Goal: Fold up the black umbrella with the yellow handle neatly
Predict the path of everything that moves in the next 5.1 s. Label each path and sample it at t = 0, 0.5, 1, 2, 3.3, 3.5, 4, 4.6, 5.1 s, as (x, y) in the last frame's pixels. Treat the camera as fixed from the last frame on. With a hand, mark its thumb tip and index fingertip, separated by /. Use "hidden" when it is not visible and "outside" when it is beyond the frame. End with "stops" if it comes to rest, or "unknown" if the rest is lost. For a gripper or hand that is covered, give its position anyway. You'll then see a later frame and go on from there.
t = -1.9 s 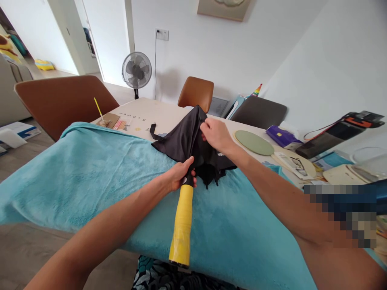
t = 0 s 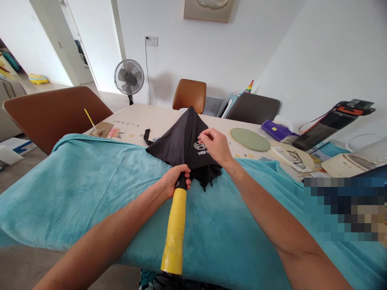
left hand: (190, 171)/(186, 172) (182, 160)/(182, 160) (186, 164)/(186, 164) (188, 163)/(190, 167) (183, 157)/(184, 163) (184, 158)/(190, 162) (195, 169)/(196, 172) (186, 160)/(183, 163) (191, 169)/(187, 170)
right hand: (202, 136)/(199, 138) (219, 143)/(217, 143) (209, 150)/(208, 146) (197, 164)/(187, 162) (185, 147)/(183, 159) (177, 146)/(186, 156) (178, 155)/(184, 160) (196, 179)/(193, 180) (207, 150)/(207, 151)

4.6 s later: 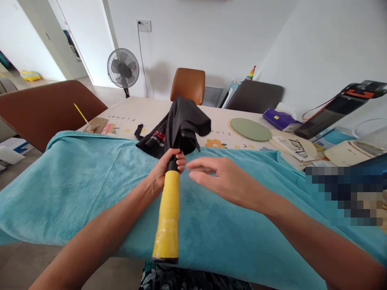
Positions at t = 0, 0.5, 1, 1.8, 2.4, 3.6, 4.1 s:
black umbrella with yellow handle: (176, 143) (181, 148) (182, 150) (182, 150) (177, 144) stops
left hand: (183, 153)/(179, 156) (188, 162)/(185, 163) (187, 162)/(191, 164) (191, 162)/(190, 162) (177, 153)/(176, 152) (185, 159)/(181, 161) (186, 160)/(180, 162)
right hand: (191, 173)/(188, 174) (204, 142)/(204, 144) (191, 154)/(186, 154) (187, 157)/(185, 154) (205, 141)/(204, 147) (200, 143)/(202, 139) (185, 110)/(182, 113)

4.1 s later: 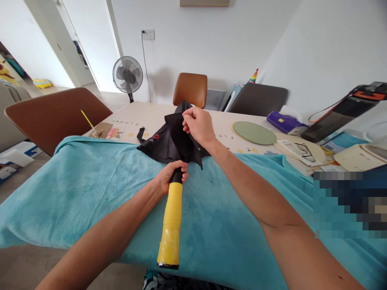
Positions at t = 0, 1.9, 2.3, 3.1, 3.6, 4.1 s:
left hand: (187, 165)/(181, 167) (186, 163)/(188, 165) (184, 161)/(181, 164) (189, 160)/(190, 164) (193, 167)/(190, 171) (183, 162)/(181, 162)
right hand: (186, 115)/(183, 118) (185, 153)/(184, 148) (183, 158)/(187, 174) unknown

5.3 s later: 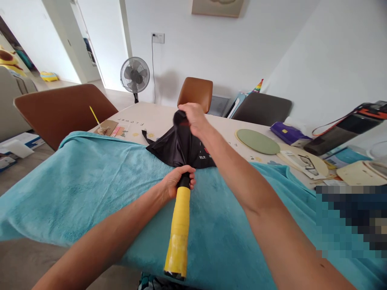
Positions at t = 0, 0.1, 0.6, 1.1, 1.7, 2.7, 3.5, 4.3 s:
left hand: (195, 170)/(191, 173) (195, 170)/(192, 173) (193, 166)/(191, 172) (189, 161)/(191, 169) (190, 161)/(191, 170) (193, 169)/(192, 171) (183, 155)/(184, 159) (189, 163)/(187, 166)
right hand: (179, 107)/(182, 110) (162, 122)/(165, 126) (200, 132)/(199, 133) (209, 154)/(216, 158) (225, 133)/(227, 131) (155, 141)/(156, 139) unknown

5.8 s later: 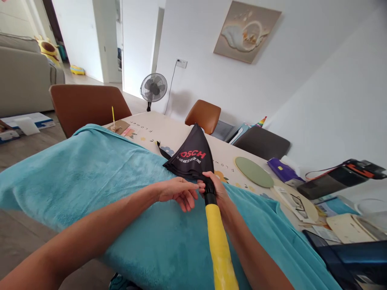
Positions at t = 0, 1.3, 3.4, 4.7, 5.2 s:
black umbrella with yellow handle: (200, 169) (207, 173) (222, 183) (212, 180) (213, 178)
left hand: (202, 184)/(198, 198) (177, 165)/(175, 166) (227, 193)/(218, 204) (218, 193)/(216, 198) (220, 198)/(218, 201)
right hand: (202, 173)/(203, 179) (208, 180)/(209, 185) unknown

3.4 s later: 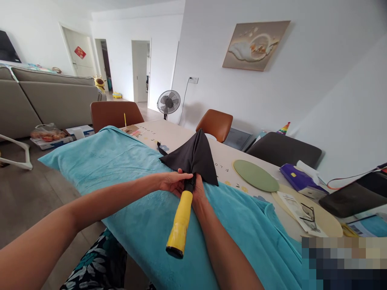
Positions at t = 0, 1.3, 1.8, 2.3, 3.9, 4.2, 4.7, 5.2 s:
left hand: (195, 175)/(190, 186) (191, 177)/(189, 181) (193, 181)/(189, 183) (187, 171)/(181, 178) (178, 157)/(176, 155) (177, 151)/(176, 151) (223, 141)/(226, 139) (183, 167)/(190, 161)

